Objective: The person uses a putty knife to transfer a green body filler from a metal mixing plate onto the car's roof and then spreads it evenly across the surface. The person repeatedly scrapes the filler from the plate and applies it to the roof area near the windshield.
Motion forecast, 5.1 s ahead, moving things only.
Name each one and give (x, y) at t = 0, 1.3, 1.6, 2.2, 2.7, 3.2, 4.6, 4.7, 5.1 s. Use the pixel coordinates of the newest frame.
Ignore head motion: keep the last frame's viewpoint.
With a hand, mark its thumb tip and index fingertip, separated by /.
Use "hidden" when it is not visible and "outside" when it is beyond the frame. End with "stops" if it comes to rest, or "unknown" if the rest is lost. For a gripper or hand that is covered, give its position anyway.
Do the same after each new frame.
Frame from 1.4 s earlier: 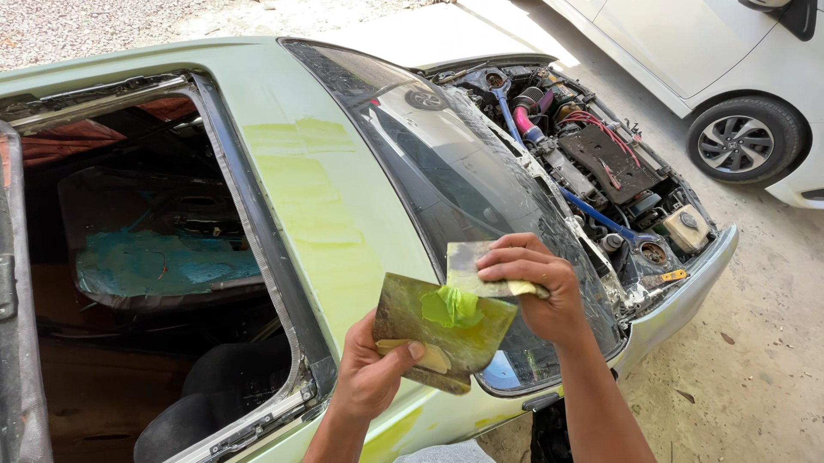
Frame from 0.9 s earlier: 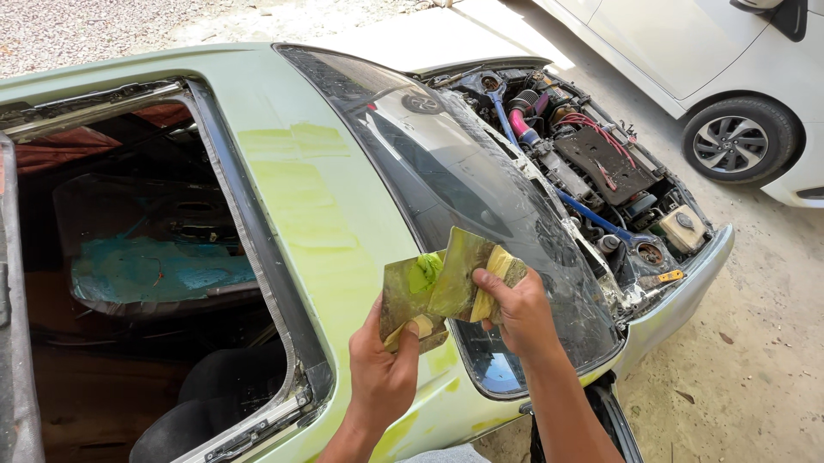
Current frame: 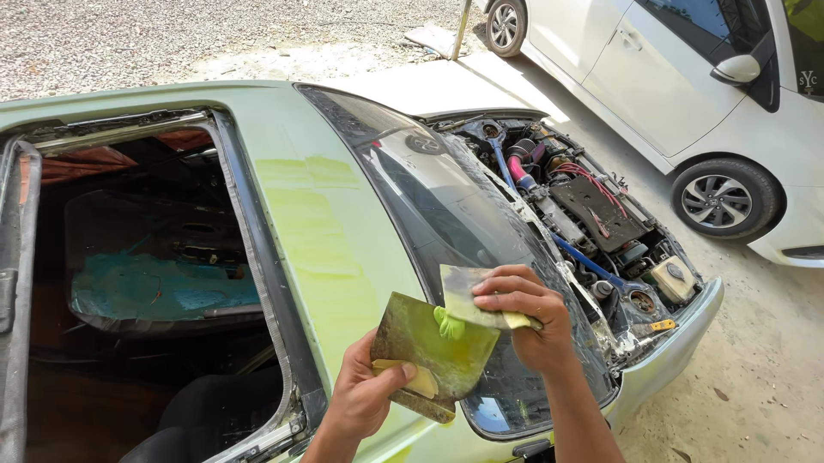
wide metal mixing plate with green filler: (431, 354) (395, 312) (386, 316) (386, 320) (403, 339) (413, 339) (472, 348) (475, 355) (406, 342)
metal putty knife with yellowish handle: (484, 296) (438, 313) (439, 325) (434, 314) (481, 311) (509, 281) (552, 344) (538, 360) (527, 307)
left hand: (414, 372)/(420, 340) (394, 345)/(401, 310) (388, 346)/(392, 312) (391, 347)/(398, 317) (400, 363)/(405, 333) (396, 363)/(401, 332) (449, 365)/(470, 356) (450, 372)/(470, 362) (395, 358)/(413, 330)
right hand: (498, 306)/(479, 309) (450, 336)/(434, 308) (455, 347)/(433, 324) (452, 352)/(428, 314) (507, 329)/(486, 329) (522, 300)/(529, 281) (520, 327)/(502, 310) (507, 330)/(499, 311) (541, 317)/(531, 293)

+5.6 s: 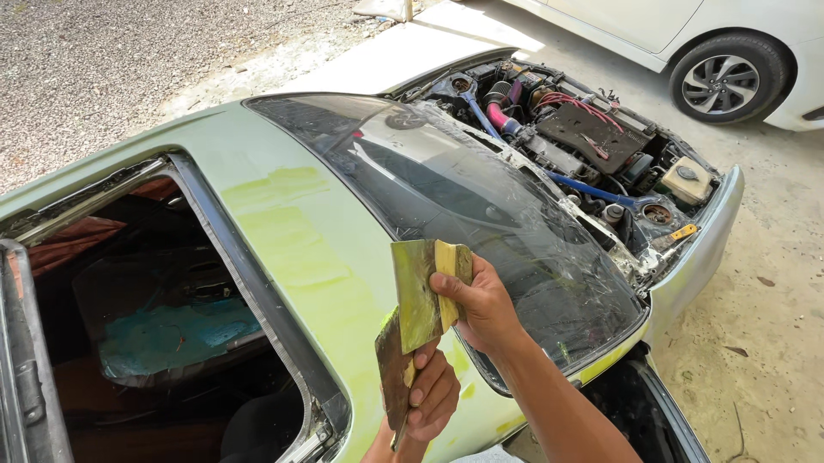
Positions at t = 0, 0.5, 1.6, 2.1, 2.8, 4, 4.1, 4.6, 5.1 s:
wide metal mixing plate with green filler: (391, 373) (397, 322) (430, 323) (408, 324) (385, 306) (364, 313) (375, 319) (416, 339) (390, 311)
metal putty knife with yellowish handle: (429, 289) (524, 269) (477, 293) (462, 299) (450, 291) (416, 306) (443, 286) (453, 276) (459, 278)
left hand: (415, 352)/(421, 371) (382, 344)/(377, 313) (428, 359)/(417, 303) (414, 350)/(414, 324) (387, 335)/(388, 310) (372, 343)/(375, 311) (374, 344)/(379, 317) (404, 363)/(406, 333) (400, 340)/(403, 307)
right hand: (437, 283)/(431, 265) (543, 282)/(539, 249) (472, 296)/(481, 275) (490, 322)/(469, 324) (467, 312)/(448, 286) (449, 329)/(412, 312) (472, 308)/(446, 300) (474, 285)/(456, 295) (467, 282)/(487, 273)

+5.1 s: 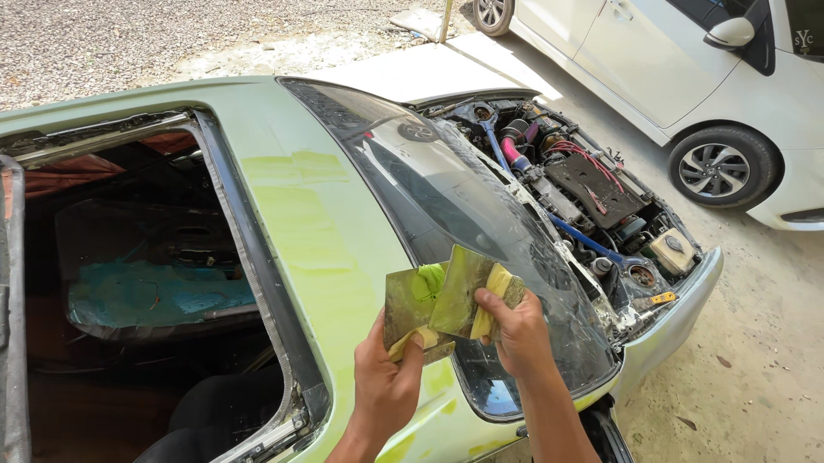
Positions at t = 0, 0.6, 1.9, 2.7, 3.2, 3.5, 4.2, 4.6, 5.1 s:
wide metal mixing plate with green filler: (412, 310) (412, 330) (394, 303) (432, 339) (414, 308) (423, 309) (434, 343) (393, 308) (394, 308)
metal putty knife with yellowish handle: (472, 293) (481, 313) (437, 310) (489, 286) (470, 289) (472, 293) (489, 294) (529, 278) (456, 303)
left hand: (417, 340)/(425, 308) (418, 354)/(421, 324) (395, 333)/(401, 301) (418, 362)/(420, 332) (417, 342)/(411, 299) (422, 352)/(416, 299) (423, 365)/(428, 338) (387, 335)/(389, 308) (400, 333)/(405, 304)
right hand: (482, 299)/(499, 295) (504, 335)/(486, 331) (458, 339)/(432, 314) (504, 296)/(486, 300) (480, 294)/(504, 286) (477, 298)/(498, 293) (502, 306)/(487, 307) (577, 318)/(547, 266) (467, 342)/(444, 308)

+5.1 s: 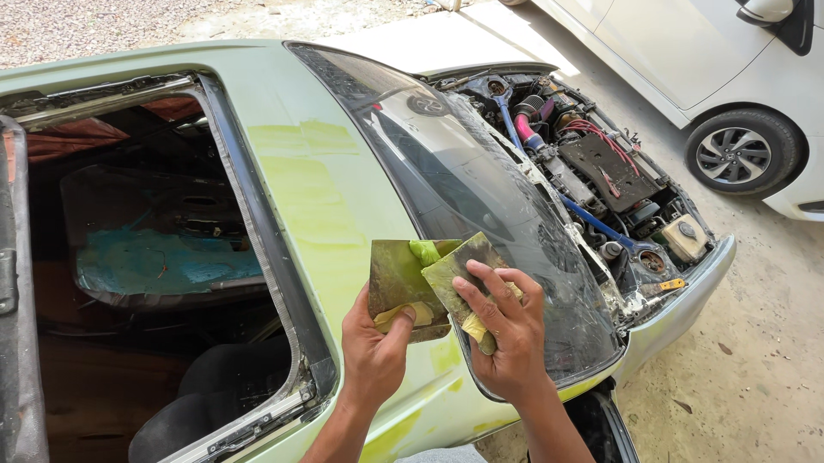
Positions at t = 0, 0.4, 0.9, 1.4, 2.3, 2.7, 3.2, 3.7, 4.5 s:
wide metal mixing plate with green filler: (404, 288) (335, 264) (284, 286) (288, 300) (296, 301) (297, 305) (300, 295) stops
metal putty knife with yellowish handle: (470, 286) (486, 274) (481, 272) (482, 264) (422, 220) (409, 218) (402, 218) (394, 226) (406, 217)
left hand: (410, 314)/(416, 284) (340, 295)/(331, 276) (283, 307)/(266, 284) (291, 315)/(269, 295) (297, 314)/(281, 297) (296, 319)/(287, 304) (297, 308)/(290, 293) (297, 314)/(287, 299) (301, 308)/(294, 293)
right hand: (480, 325)/(458, 290) (502, 293)/(487, 269) (488, 285)/(498, 270) (492, 270)/(496, 257) (434, 223)/(421, 228) (421, 221)/(418, 223) (413, 224)/(411, 225) (404, 232)/(397, 240) (416, 219)/(417, 223)

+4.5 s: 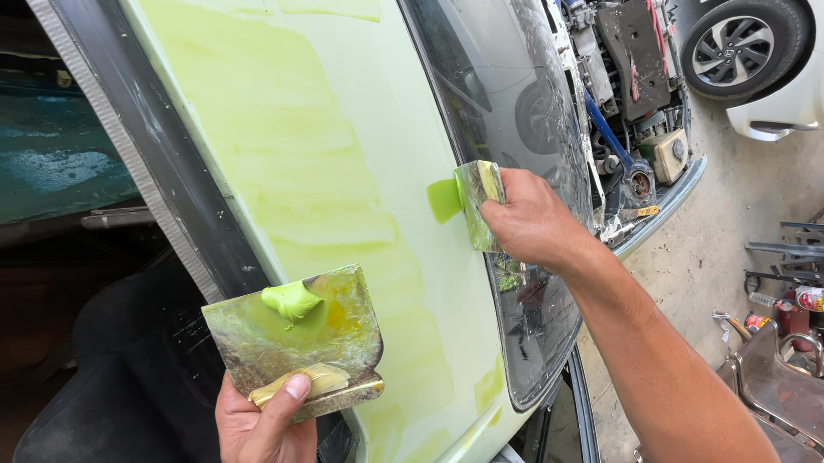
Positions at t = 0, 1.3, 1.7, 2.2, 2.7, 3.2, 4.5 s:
metal putty knife with yellowish handle: (480, 205) (414, 26) (281, 18) (441, 5) (414, 15) (348, 18) (549, 316)
left hand: (300, 386)/(273, 329) (307, 379)/(279, 337) (309, 378)/(282, 331) (307, 371)/(282, 331) (309, 375)/(283, 334) (308, 377)/(288, 326) (297, 388)/(248, 319)
right hand: (501, 217)/(499, 221) (440, 36)/(444, 3) (320, 77)/(313, 73) (462, 19)/(444, 18) (443, 20)/(437, 6) (377, 37)/(380, 6) (556, 331)/(551, 329)

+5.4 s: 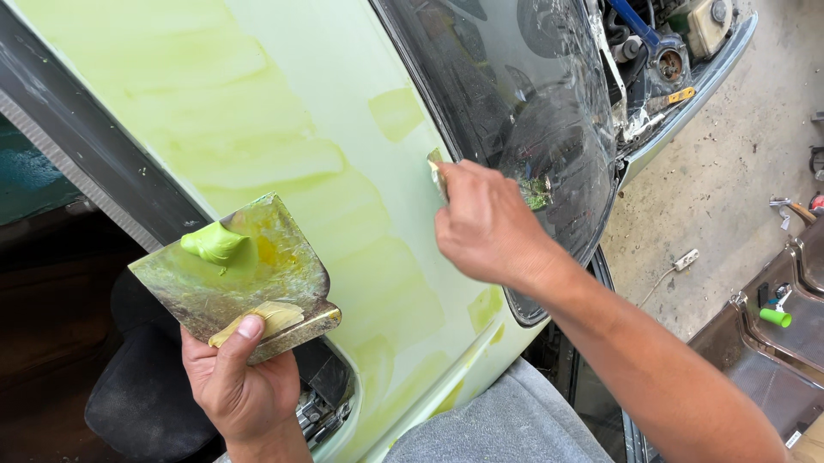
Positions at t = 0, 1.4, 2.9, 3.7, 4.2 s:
wide metal mixing plate with green filler: (239, 282) (247, 281) (232, 276) (274, 272) (170, 223)
metal putty knife with yellowish handle: (438, 176) (401, 213) (643, 310) (766, 443) (695, 422)
left hand: (249, 328)/(202, 273) (257, 327)/(216, 275) (259, 330)/(186, 263) (294, 332)/(226, 263) (195, 296)/(101, 216)
right hand: (457, 213)/(439, 179) (428, 258)/(403, 207) (656, 343)/(633, 267) outside/(783, 414) (707, 449)/(686, 401)

